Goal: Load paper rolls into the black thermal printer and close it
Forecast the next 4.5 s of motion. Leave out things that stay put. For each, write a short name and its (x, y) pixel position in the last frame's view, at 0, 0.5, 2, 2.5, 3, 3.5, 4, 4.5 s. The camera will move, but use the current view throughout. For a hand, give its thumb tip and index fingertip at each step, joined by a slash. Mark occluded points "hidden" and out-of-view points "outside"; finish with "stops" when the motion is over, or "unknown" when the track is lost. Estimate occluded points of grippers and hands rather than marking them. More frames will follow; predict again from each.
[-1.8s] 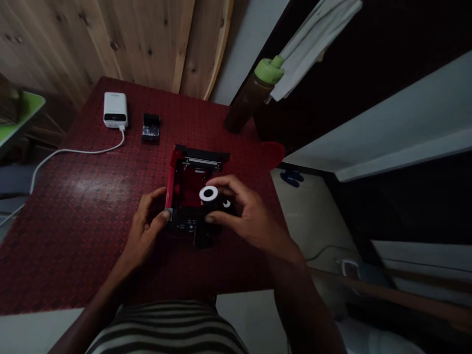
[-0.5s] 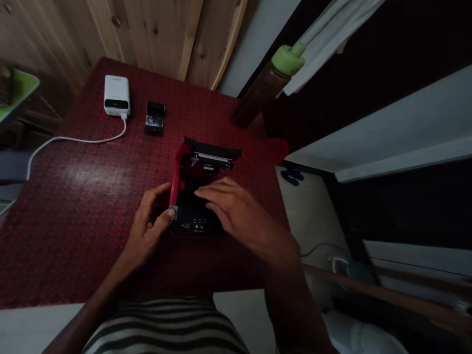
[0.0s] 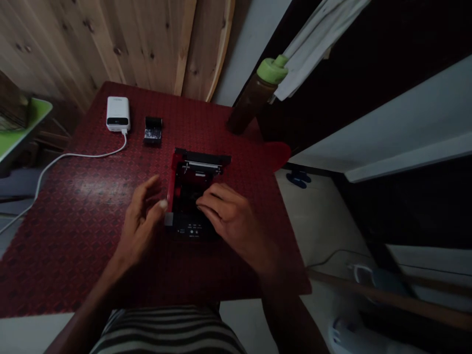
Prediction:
black paper roll with white core: (191, 196) hidden hidden hidden (190, 202) (193, 196) (193, 195) (234, 175)
left hand: (167, 196)/(162, 176) (183, 178)/(177, 170) (172, 215)/(168, 192) stops
right hand: (199, 203)/(194, 212) (208, 218)/(195, 220) (204, 239)/(217, 219) (204, 240)/(218, 220) (210, 241)/(221, 220) (190, 196)/(183, 197) (192, 199)/(189, 195) (230, 176)/(233, 173)

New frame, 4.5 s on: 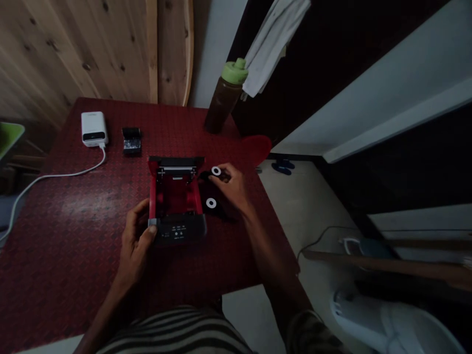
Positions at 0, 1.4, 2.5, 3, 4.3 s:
black paper roll with white core: (211, 206) (178, 201) (172, 199) stops
right hand: (210, 176)/(213, 172) (185, 206)/(176, 202) (174, 210)/(174, 221) (180, 208)/(169, 214) (171, 206)/(164, 203)

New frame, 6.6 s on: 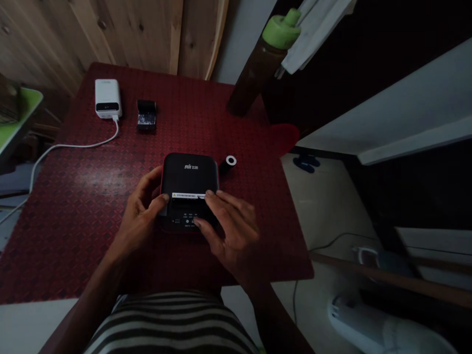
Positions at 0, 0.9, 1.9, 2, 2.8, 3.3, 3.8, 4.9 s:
black paper roll with white core: (229, 164) (229, 164) (229, 164) (229, 164) (229, 164) (229, 164) (229, 164) (253, 164)
black paper roll with white core: hidden hidden (188, 183) (188, 183) (186, 183) (190, 182) (235, 209) (229, 207)
left hand: (172, 191)/(166, 168) (169, 200)/(164, 183) (164, 202)/(164, 183) (166, 203)/(164, 184) (168, 210)/(163, 187) stops
right hand: (199, 215)/(202, 196) (198, 228)/(206, 211) (198, 230)/(204, 210) (204, 230)/(206, 212) (193, 187)/(187, 184) (199, 186)/(193, 182) (225, 209)/(222, 201) (244, 171)/(243, 160)

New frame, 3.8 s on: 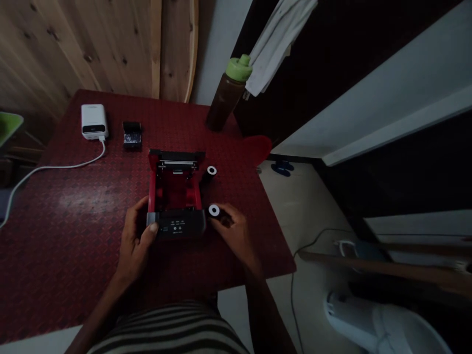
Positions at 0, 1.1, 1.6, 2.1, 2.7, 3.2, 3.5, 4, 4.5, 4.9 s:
black paper roll with white core: (209, 174) (229, 173) (178, 192) (173, 193) (173, 194) (172, 196) (174, 202) hidden hidden hidden
left hand: (153, 219)/(150, 198) (154, 220)/(149, 198) (156, 221)/(150, 199) (157, 221)/(151, 199) (156, 221)/(150, 198) (150, 212)/(148, 192) (146, 151)/(154, 147) (160, 202)/(150, 183) (161, 201)/(153, 184) (156, 211)/(151, 194)
right hand: (210, 216)/(207, 208) (222, 179)/(220, 170) (180, 199)/(174, 197) (182, 195)/(173, 199) (178, 207)/(160, 213) (184, 201)/(175, 210) (184, 219)/(173, 221) (182, 221)/(173, 219) (185, 227)/(178, 203) (190, 238)/(207, 211)

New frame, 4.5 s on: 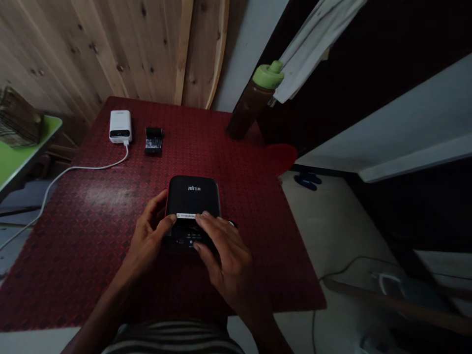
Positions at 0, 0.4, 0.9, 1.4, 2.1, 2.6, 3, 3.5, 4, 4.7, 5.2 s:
black paper roll with white core: hidden hidden hidden (191, 208) (191, 202) (190, 201) (248, 180) (224, 187) stops
black paper roll with white core: (231, 225) (231, 225) (231, 225) (231, 225) (231, 225) (231, 225) (231, 225) (231, 225) (231, 229) (183, 207) (186, 202)
left hand: (178, 211)/(170, 191) (173, 221)/(168, 201) (173, 220)/(167, 200) (172, 220)/(167, 200) (171, 225)/(166, 202) stops
right hand: (201, 242)/(196, 216) (205, 254)/(225, 227) (206, 250)/(219, 228) (206, 251)/(217, 231) (194, 200)/(180, 196) (195, 208)/(186, 202) (242, 185)/(247, 177) (234, 205)/(234, 193) (227, 232)/(223, 221) (199, 210)/(187, 211) (202, 205)/(183, 206)

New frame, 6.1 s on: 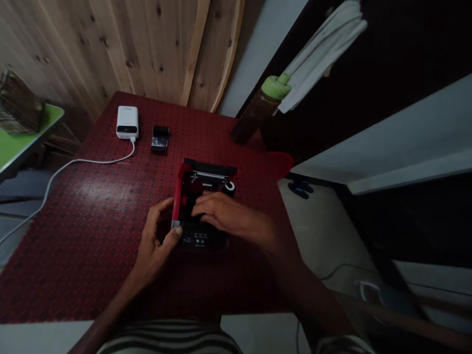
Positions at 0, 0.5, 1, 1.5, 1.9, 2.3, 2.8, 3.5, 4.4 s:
left hand: (180, 224)/(173, 200) (179, 219)/(174, 199) (190, 160)/(186, 171) (187, 209)/(175, 187) (187, 209)/(178, 189) (181, 221)/(175, 201) (179, 221)/(173, 201) stops
right hand: (201, 217)/(196, 229) (202, 208)/(197, 217) (215, 212)/(202, 212) (213, 229)/(202, 231) (212, 231)/(201, 229) (214, 250)/(229, 226) (210, 248)/(222, 230) (230, 242)/(230, 223) (205, 202)/(197, 204)

